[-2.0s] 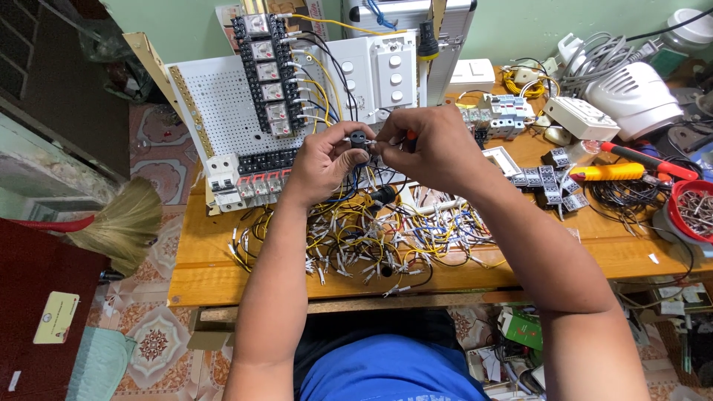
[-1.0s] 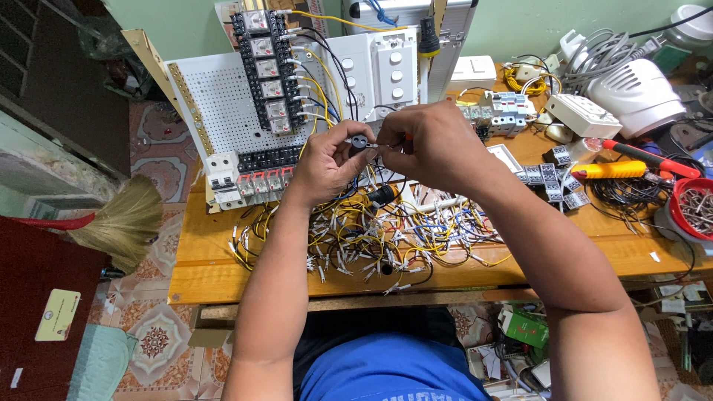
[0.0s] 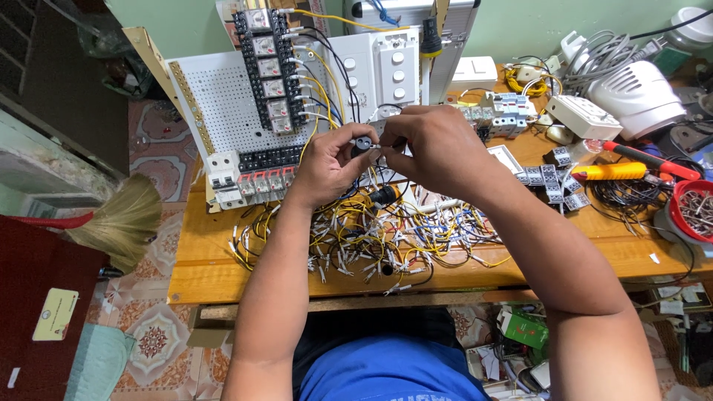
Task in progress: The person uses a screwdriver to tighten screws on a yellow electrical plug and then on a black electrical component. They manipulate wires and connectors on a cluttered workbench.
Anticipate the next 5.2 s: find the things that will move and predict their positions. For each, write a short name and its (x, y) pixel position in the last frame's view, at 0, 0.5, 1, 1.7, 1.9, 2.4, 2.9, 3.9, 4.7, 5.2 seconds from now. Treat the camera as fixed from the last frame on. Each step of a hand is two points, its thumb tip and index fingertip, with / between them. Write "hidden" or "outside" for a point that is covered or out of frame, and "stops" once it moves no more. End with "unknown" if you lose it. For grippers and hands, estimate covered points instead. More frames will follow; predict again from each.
orange and blue screwdriver: (406, 145) (407, 145) (409, 146) (408, 143) (408, 142) (414, 142) (412, 147) (419, 149) (417, 157) (441, 148)
black wire with white ferrule: (382, 172) (381, 169) (380, 171) (380, 170) (382, 170) (384, 172) (382, 176) (387, 166) (391, 167) (394, 161)
right hand: (385, 149)/(389, 148) (387, 149)/(386, 143) (385, 148)/(385, 143) (385, 145)/(387, 142) (383, 144)/(387, 142) (388, 146)/(389, 144) (386, 147)/(385, 147) (391, 149)/(385, 130) (390, 150)/(386, 144) (413, 151)/(409, 136)

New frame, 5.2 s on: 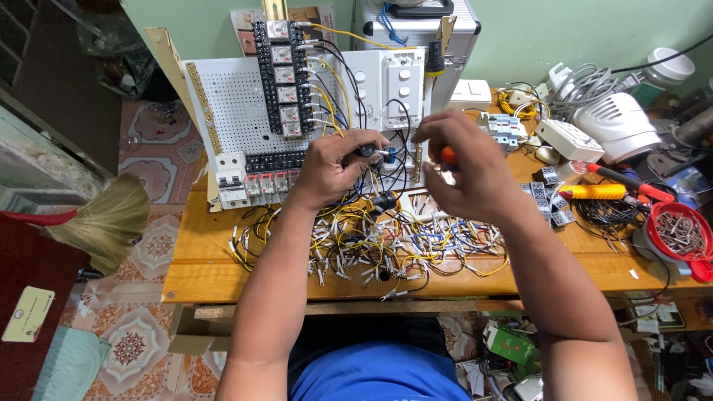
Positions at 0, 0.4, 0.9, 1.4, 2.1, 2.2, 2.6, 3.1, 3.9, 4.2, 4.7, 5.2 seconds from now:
orange and blue screwdriver: (448, 156) (437, 152) (415, 152) (416, 143) (417, 136) (416, 136) (420, 133) (417, 136) (422, 126) (413, 136) (410, 141) (389, 145)
left hand: (383, 152)/(386, 146) (381, 158)/(386, 143) (379, 157)/(385, 143) (380, 158)/(382, 142) (384, 158)/(385, 140) (385, 157)/(386, 139) (385, 157)/(385, 139) (386, 158)/(387, 140) (383, 156)/(385, 137) (385, 156)/(385, 138) (385, 157)/(387, 136) (383, 152)/(382, 130)
right hand: (421, 158)/(418, 143) (459, 146)/(460, 165) (416, 146)/(414, 155) (407, 158)/(419, 121) (421, 150)/(423, 122) (408, 145)/(427, 115) (408, 145)/(423, 104) (404, 147)/(430, 116) (429, 139)/(419, 100) (402, 140)/(426, 122) (396, 148)/(419, 129) (396, 145)/(409, 145)

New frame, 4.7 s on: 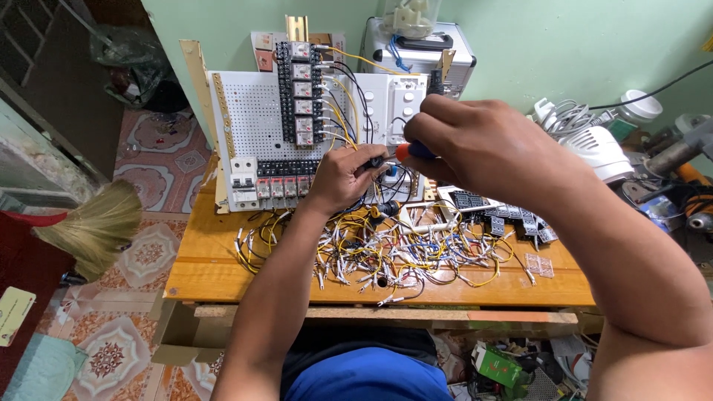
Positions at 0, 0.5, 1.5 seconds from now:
orange and blue screwdriver: (412, 150) (395, 152) (484, 83)
small black cylindrical electrical component: (375, 162) (373, 157) (330, 143)
black wire with white ferrule: (403, 175) (400, 172) (365, 164)
left hand: (385, 169)/(388, 151) (384, 165)/(384, 144) (349, 148)/(348, 138)
right hand: (400, 156)/(421, 141) (401, 152)/(413, 152) (490, 69)/(511, 50)

